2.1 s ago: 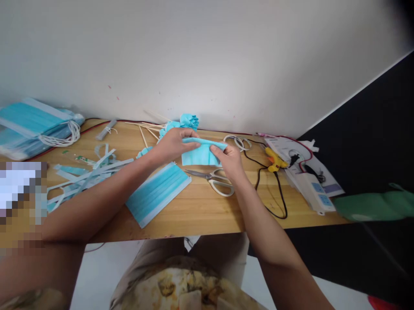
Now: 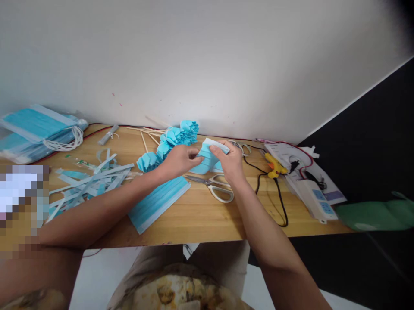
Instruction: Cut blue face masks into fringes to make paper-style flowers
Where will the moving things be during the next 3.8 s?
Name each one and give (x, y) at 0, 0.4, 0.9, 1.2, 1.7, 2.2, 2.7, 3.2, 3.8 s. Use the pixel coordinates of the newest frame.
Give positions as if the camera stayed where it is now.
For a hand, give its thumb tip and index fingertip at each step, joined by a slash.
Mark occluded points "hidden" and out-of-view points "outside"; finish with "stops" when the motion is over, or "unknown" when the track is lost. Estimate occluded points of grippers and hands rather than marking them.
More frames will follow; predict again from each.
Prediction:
cut blue mask piece: (208, 155) (214, 155) (214, 160) (209, 161) (205, 145) (236, 127) (210, 159) (210, 172) (208, 167)
left hand: (204, 157)/(188, 161) (205, 164)/(194, 168) (207, 172)/(196, 175) (212, 159)/(206, 159) (199, 139)/(194, 144) (194, 130)/(198, 124) (198, 135)/(202, 131) (204, 175)/(222, 141) unknown
right hand: (209, 146)/(211, 147) (224, 139)/(220, 144) (222, 139)/(219, 147) (217, 142)/(214, 149) (205, 150)/(202, 151) (239, 132)/(234, 138) (214, 163)/(222, 163) (213, 160)/(208, 147) (216, 165)/(215, 142)

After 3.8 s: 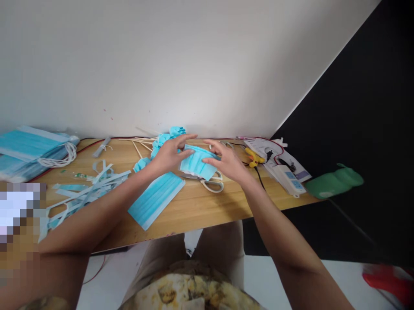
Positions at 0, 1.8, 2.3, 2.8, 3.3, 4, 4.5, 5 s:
cut blue mask piece: (198, 163) (204, 154) (212, 142) (182, 143) (177, 152) hidden hidden hidden
cut blue mask piece: (205, 159) (205, 159) (205, 159) (205, 159) (211, 153) (195, 162) (192, 162) (199, 161)
right hand: (204, 160)/(201, 141) (211, 159)/(206, 161) (215, 144)/(216, 149) (215, 156)/(207, 151) (220, 148)/(218, 152) (203, 143)/(204, 152) (196, 155)/(194, 150) (207, 155)/(204, 155)

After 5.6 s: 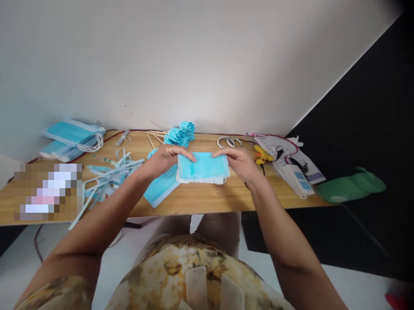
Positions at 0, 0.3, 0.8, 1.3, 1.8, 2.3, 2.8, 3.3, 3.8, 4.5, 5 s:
cut blue mask piece: (203, 167) (200, 164) (192, 170) (204, 148) (214, 132) (214, 147) (211, 148) (211, 148) (203, 147) (208, 151) (206, 146)
cut blue mask piece: (203, 169) (201, 166) (192, 175) (200, 154) (213, 136) (213, 149) (211, 148) (211, 148) (203, 147) (208, 152) (206, 147)
white-handled scissors: (215, 172) (215, 172) (215, 172) (215, 172) (215, 172) (215, 172) (213, 179) (233, 169) (245, 166) stops
left hand: (192, 158)/(193, 163) (187, 157)/(193, 167) (181, 158)/(187, 152) (192, 157)/(189, 160) (202, 134)/(204, 133) (202, 152)/(207, 151) (202, 160)/(205, 163) (196, 159)/(198, 161) (198, 153)/(200, 135) (200, 153)/(199, 152) (202, 152)/(198, 153)
right hand: (216, 158)/(213, 160) (220, 149)/(210, 145) (200, 169)/(201, 172) (205, 151)/(210, 160) (223, 135)/(221, 141) (223, 158)/(219, 154) (219, 187)/(212, 180) (224, 153)/(221, 153) (211, 150)/(210, 150) (213, 154)/(212, 155) (223, 146)/(221, 145)

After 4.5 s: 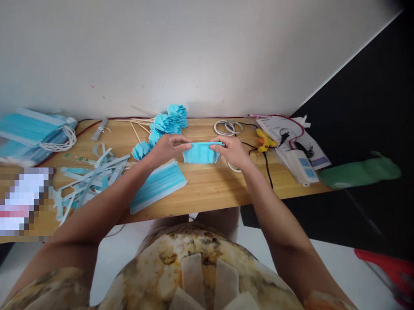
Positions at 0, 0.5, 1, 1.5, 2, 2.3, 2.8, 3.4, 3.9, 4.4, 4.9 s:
cut blue mask piece: (201, 153) (198, 149) (198, 152) (201, 161) (198, 153) (205, 158) (200, 164) (198, 163) (195, 162) (196, 171) (201, 151)
left hand: (194, 147)/(193, 144) (196, 146)/(192, 145) (195, 144)/(194, 135) (194, 157)/(197, 131) (193, 143)/(194, 146) (200, 149)/(198, 149) (196, 150)/(193, 153) (194, 151)/(189, 152) (184, 137)/(181, 142) (204, 143)/(200, 144) (196, 132)/(193, 133)
right hand: (210, 146)/(208, 147) (221, 138)/(218, 135) (214, 137)/(219, 142) (213, 139)/(220, 144) (229, 137)/(211, 139) (210, 145)/(210, 149) (209, 150)/(208, 144) (216, 138)/(227, 146) (224, 137)/(229, 150) (211, 137)/(208, 134) (212, 136)/(212, 144)

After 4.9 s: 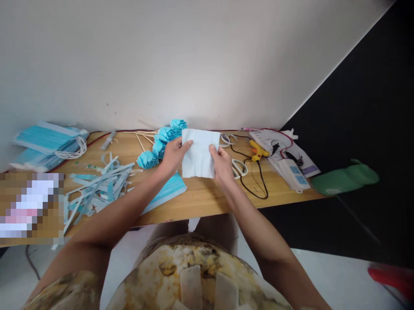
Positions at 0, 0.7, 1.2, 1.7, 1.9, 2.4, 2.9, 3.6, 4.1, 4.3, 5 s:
cut blue mask piece: hidden hidden (203, 160) (203, 168) (199, 173) (205, 169) (203, 160) hidden hidden hidden hidden
cut blue mask piece: (200, 153) (204, 152) (203, 162) (203, 168) (199, 174) (205, 170) (203, 161) (201, 154) (201, 157) stops
left hand: (196, 141)/(193, 142) (201, 150)/(198, 148) (194, 156)/(196, 160) (199, 159)/(202, 150) (202, 161)/(198, 165) (193, 161)/(186, 169) (192, 146)/(188, 154) (194, 147)/(193, 152) (198, 149)/(194, 150) (197, 150)/(194, 148) (192, 151)/(190, 150)
right hand: (210, 144)/(210, 152) (218, 141)/(220, 153) (221, 148)/(214, 146) (204, 159)/(207, 164) (206, 156)/(207, 162) (218, 157)/(216, 162) (210, 153)/(209, 147) (220, 143)/(205, 147) (207, 151)/(207, 150) (208, 150)/(207, 149) (204, 152)/(204, 153)

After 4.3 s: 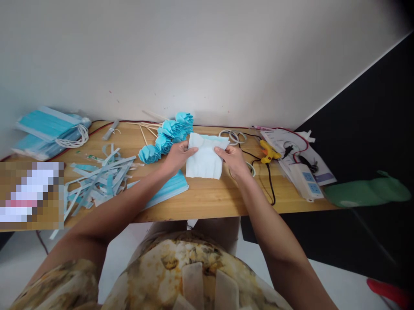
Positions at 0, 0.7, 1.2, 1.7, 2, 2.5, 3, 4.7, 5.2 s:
cut blue mask piece: hidden hidden (204, 159) (206, 167) (206, 172) (205, 162) (202, 155) hidden (215, 160)
cut blue mask piece: (206, 156) (205, 156) (205, 161) (205, 168) (207, 172) (205, 163) (202, 155) hidden (215, 161)
blue face mask: (168, 189) (168, 189) (168, 189) (168, 189) (168, 189) (168, 189) (168, 189) (186, 156) (216, 135)
left hand: (202, 149)/(199, 145) (197, 149)/(195, 147) (194, 150)/(197, 153) (189, 153)/(203, 154) (203, 159)/(203, 159) (196, 149)/(197, 151) (166, 156)/(170, 156) (175, 142)/(185, 146) (171, 163)/(169, 168)
right hand: (214, 149)/(213, 148) (210, 151)/(210, 151) (219, 149)/(214, 149) (208, 159)/(209, 161) (205, 161)/(206, 162) (213, 152)/(213, 155) (201, 157)/(196, 156) (194, 148)/(198, 155) (226, 129)/(224, 133)

